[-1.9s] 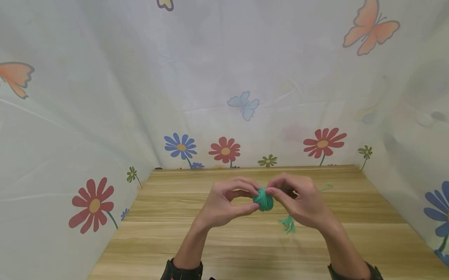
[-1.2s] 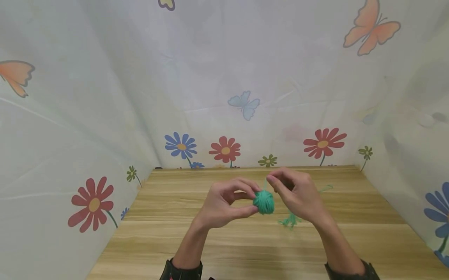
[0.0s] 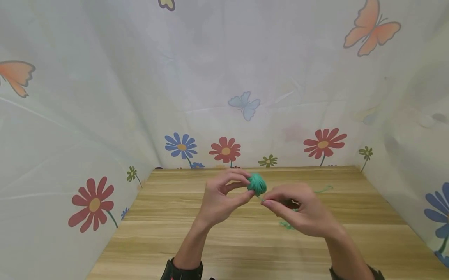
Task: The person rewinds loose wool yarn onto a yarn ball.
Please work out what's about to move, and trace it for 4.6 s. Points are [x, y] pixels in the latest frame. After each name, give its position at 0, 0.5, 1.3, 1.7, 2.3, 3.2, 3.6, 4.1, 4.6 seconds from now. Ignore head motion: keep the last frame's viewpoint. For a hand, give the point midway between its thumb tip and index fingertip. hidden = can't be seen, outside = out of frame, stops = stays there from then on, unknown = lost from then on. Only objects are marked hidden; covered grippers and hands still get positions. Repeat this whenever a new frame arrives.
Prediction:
green wool yarn ball with loose tail: [257, 184] [262, 194] [265, 203] [260, 191] [255, 183] [263, 199] [264, 205] [261, 197] [255, 184]
left hand: [254, 189] [259, 197] [259, 203] [254, 193] [251, 185] [258, 199] [258, 204] [254, 198] [251, 187]
right hand: [267, 204] [272, 194] [268, 182] [264, 191] [265, 204] [270, 196] [271, 187] [264, 191] [263, 206]

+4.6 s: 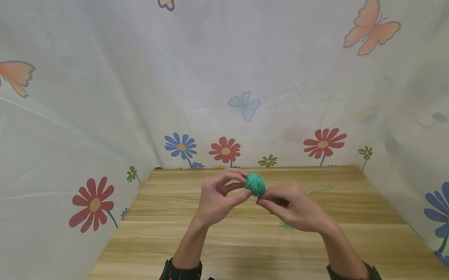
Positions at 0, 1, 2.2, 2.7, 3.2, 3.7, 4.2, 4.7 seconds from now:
green wool yarn ball with loose tail: [255, 184] [263, 199] [259, 192] [256, 185] [261, 195] [263, 201] [263, 205] [260, 199]
left hand: [250, 187] [258, 199] [253, 194] [251, 188] [257, 196] [257, 200] [257, 203] [254, 197]
right hand: [263, 206] [271, 193] [264, 197] [264, 209] [269, 201] [270, 193] [269, 187] [263, 189]

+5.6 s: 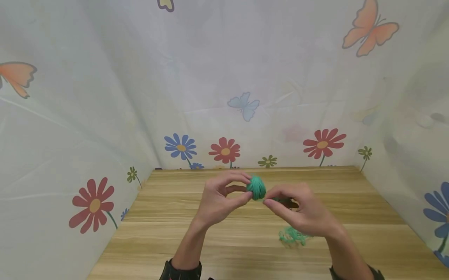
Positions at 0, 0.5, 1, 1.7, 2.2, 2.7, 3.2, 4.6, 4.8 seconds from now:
green wool yarn ball with loose tail: [256, 188] [259, 193] [257, 192] [257, 193] [257, 194] [260, 196] [252, 184] [263, 207] [262, 205]
left hand: [253, 188] [257, 191] [259, 192] [261, 193] [260, 193] [259, 194] [251, 183] [260, 204] [259, 202]
right hand: [268, 202] [266, 194] [266, 193] [264, 189] [268, 184] [267, 179] [258, 204] [267, 190] [267, 186]

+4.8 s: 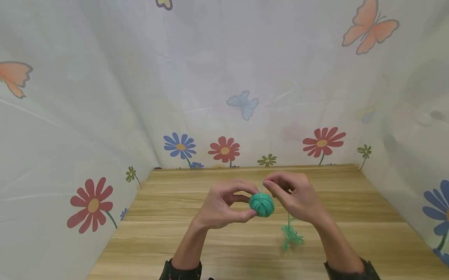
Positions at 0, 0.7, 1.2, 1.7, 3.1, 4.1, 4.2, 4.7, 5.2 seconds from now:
green wool yarn ball with loose tail: [262, 205] [252, 186] [255, 189] [260, 200] [251, 185] [261, 203] [261, 203] [262, 208] [254, 192]
left hand: [259, 202] [250, 185] [254, 188] [259, 198] [250, 184] [260, 200] [260, 200] [259, 205] [251, 190]
right hand: [267, 185] [259, 204] [266, 203] [267, 195] [260, 204] [268, 194] [268, 192] [268, 183] [263, 200]

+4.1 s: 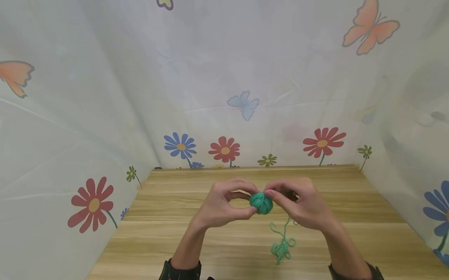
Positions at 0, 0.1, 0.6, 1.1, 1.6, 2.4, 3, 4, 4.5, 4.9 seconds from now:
green wool yarn ball with loose tail: [261, 203] [261, 203] [262, 208] [254, 192] [252, 185] [259, 200] [259, 203] [253, 186] [258, 195] [261, 202]
left hand: [260, 200] [260, 200] [259, 205] [251, 190] [251, 185] [258, 198] [256, 199] [252, 186] [257, 193] [259, 199]
right hand: [268, 194] [268, 192] [268, 183] [262, 201] [264, 212] [269, 193] [269, 181] [264, 207] [271, 195] [269, 188]

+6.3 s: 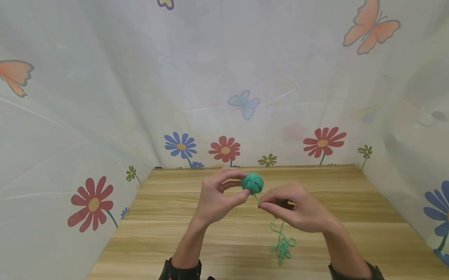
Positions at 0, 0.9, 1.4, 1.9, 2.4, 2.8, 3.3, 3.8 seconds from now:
green wool yarn ball with loose tail: [253, 184] [263, 204] [264, 205] [256, 190] [256, 187] [259, 194] [262, 204] [260, 201]
left hand: [251, 184] [261, 200] [259, 201] [253, 189] [253, 187] [257, 193] [259, 200] [256, 198]
right hand: [265, 207] [271, 187] [266, 183] [261, 199] [267, 202] [270, 195] [270, 186] [266, 184]

